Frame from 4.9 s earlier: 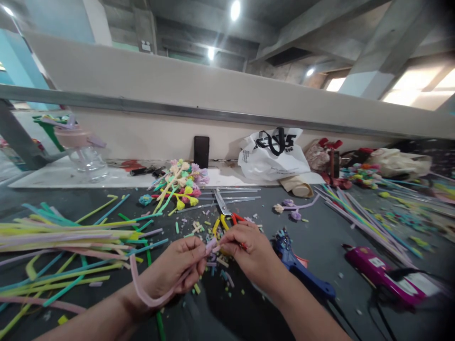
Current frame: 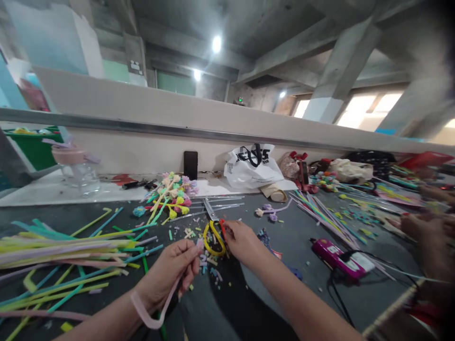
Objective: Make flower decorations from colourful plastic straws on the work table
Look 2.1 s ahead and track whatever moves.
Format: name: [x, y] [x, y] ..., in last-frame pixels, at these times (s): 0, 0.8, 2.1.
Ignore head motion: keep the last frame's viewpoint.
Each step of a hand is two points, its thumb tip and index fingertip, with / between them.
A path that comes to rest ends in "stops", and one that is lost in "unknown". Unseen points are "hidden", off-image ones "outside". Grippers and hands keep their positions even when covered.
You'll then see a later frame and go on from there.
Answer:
pink pipe-cleaner flower stem: [164, 314] [158, 292] [162, 294]
left hand: [198, 244]/[196, 265] [191, 233]/[192, 250] [195, 238]/[194, 252]
right hand: [230, 233]/[222, 230] [213, 248]/[208, 248] [246, 237]/[242, 231]

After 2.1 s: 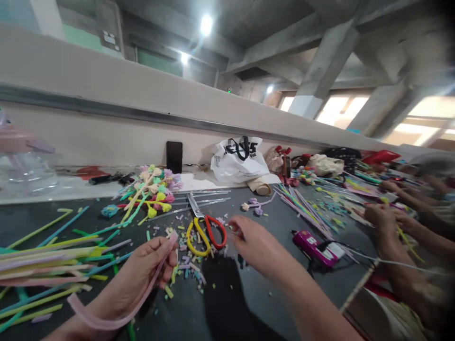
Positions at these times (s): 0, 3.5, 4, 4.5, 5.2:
pink pipe-cleaner flower stem: [129, 317] [126, 308] [126, 327] [120, 302] [124, 294]
blue hot glue gun: [242, 258] hidden [251, 246] stops
left hand: [174, 243]/[173, 259] [174, 248]/[175, 255] [177, 253]/[172, 259] [167, 242]/[166, 252] [165, 239]/[167, 246]

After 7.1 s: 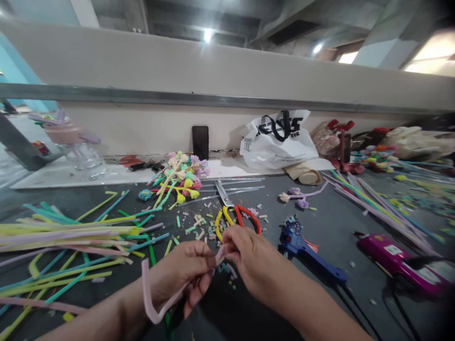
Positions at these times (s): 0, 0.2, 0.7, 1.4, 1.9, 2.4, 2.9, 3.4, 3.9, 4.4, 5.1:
pink pipe-cleaner flower stem: [165, 309] [163, 313] [172, 322] [167, 297] [166, 299] [164, 308] [166, 307] [173, 295] [165, 300] [169, 310] [173, 304]
left hand: [219, 260]/[214, 268] [220, 263]/[215, 270] [221, 254]/[213, 265] [216, 250]/[209, 260] [217, 252]/[211, 265] [217, 261]/[212, 258] [216, 259]/[209, 261] [215, 252]/[217, 277] [213, 266]/[213, 274] [222, 258]/[215, 267] [222, 253]/[219, 255]
right hand: [235, 254]/[225, 252] [236, 257]/[215, 247] [232, 256]/[217, 261] [228, 238]/[218, 229] [221, 252]/[216, 248] [221, 253]/[219, 252] [224, 260]/[217, 258] [228, 255]/[222, 254] [229, 258]/[219, 261] [229, 257]/[223, 254] [226, 242]/[220, 229]

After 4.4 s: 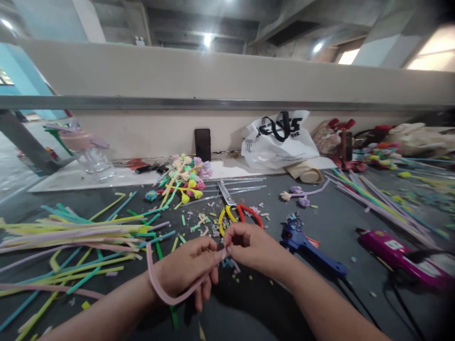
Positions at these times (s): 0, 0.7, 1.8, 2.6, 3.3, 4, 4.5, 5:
pink pipe-cleaner flower stem: [178, 299] [182, 292] [201, 295] [200, 295] [184, 315] [181, 318] [181, 301] [180, 290]
left hand: [225, 252]/[219, 261] [225, 247]/[223, 250] [223, 244]/[220, 252] [214, 240]/[215, 249] [212, 240]/[217, 253] [231, 253]/[225, 256] [222, 246]/[220, 265] [218, 247]/[216, 254]
right hand: [232, 252]/[227, 249] [229, 237]/[223, 225] [224, 248]/[225, 240] [235, 235]/[236, 234] [245, 258]/[235, 260] [224, 243]/[224, 245] [326, 217]/[317, 207] [318, 254]/[317, 231]

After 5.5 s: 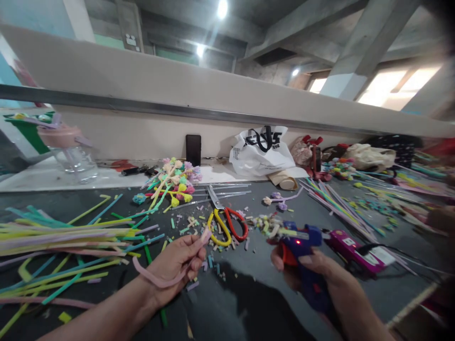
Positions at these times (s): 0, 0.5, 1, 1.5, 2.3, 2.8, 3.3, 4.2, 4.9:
blue hot glue gun: [301, 256] [259, 271] [254, 272] [251, 273] [276, 264] stops
small pink pipe-cleaner snippet: hidden hidden hidden hidden hidden [230, 247] [228, 227] [212, 244] hidden
left hand: [205, 241]/[203, 247] [207, 238]/[205, 248] [208, 239]/[204, 249] [207, 238]/[203, 249] [208, 243]/[205, 248] [209, 243]/[208, 246] [208, 240]/[205, 245] [209, 244]/[206, 252] [209, 247]/[207, 256]
right hand: [297, 252]/[271, 242] [236, 278]/[234, 267] [234, 278]/[230, 272] [228, 282]/[226, 276] [273, 246]/[274, 228] [223, 228]/[227, 214] [227, 230]/[227, 218] [218, 243]/[218, 248] [219, 245]/[218, 250]

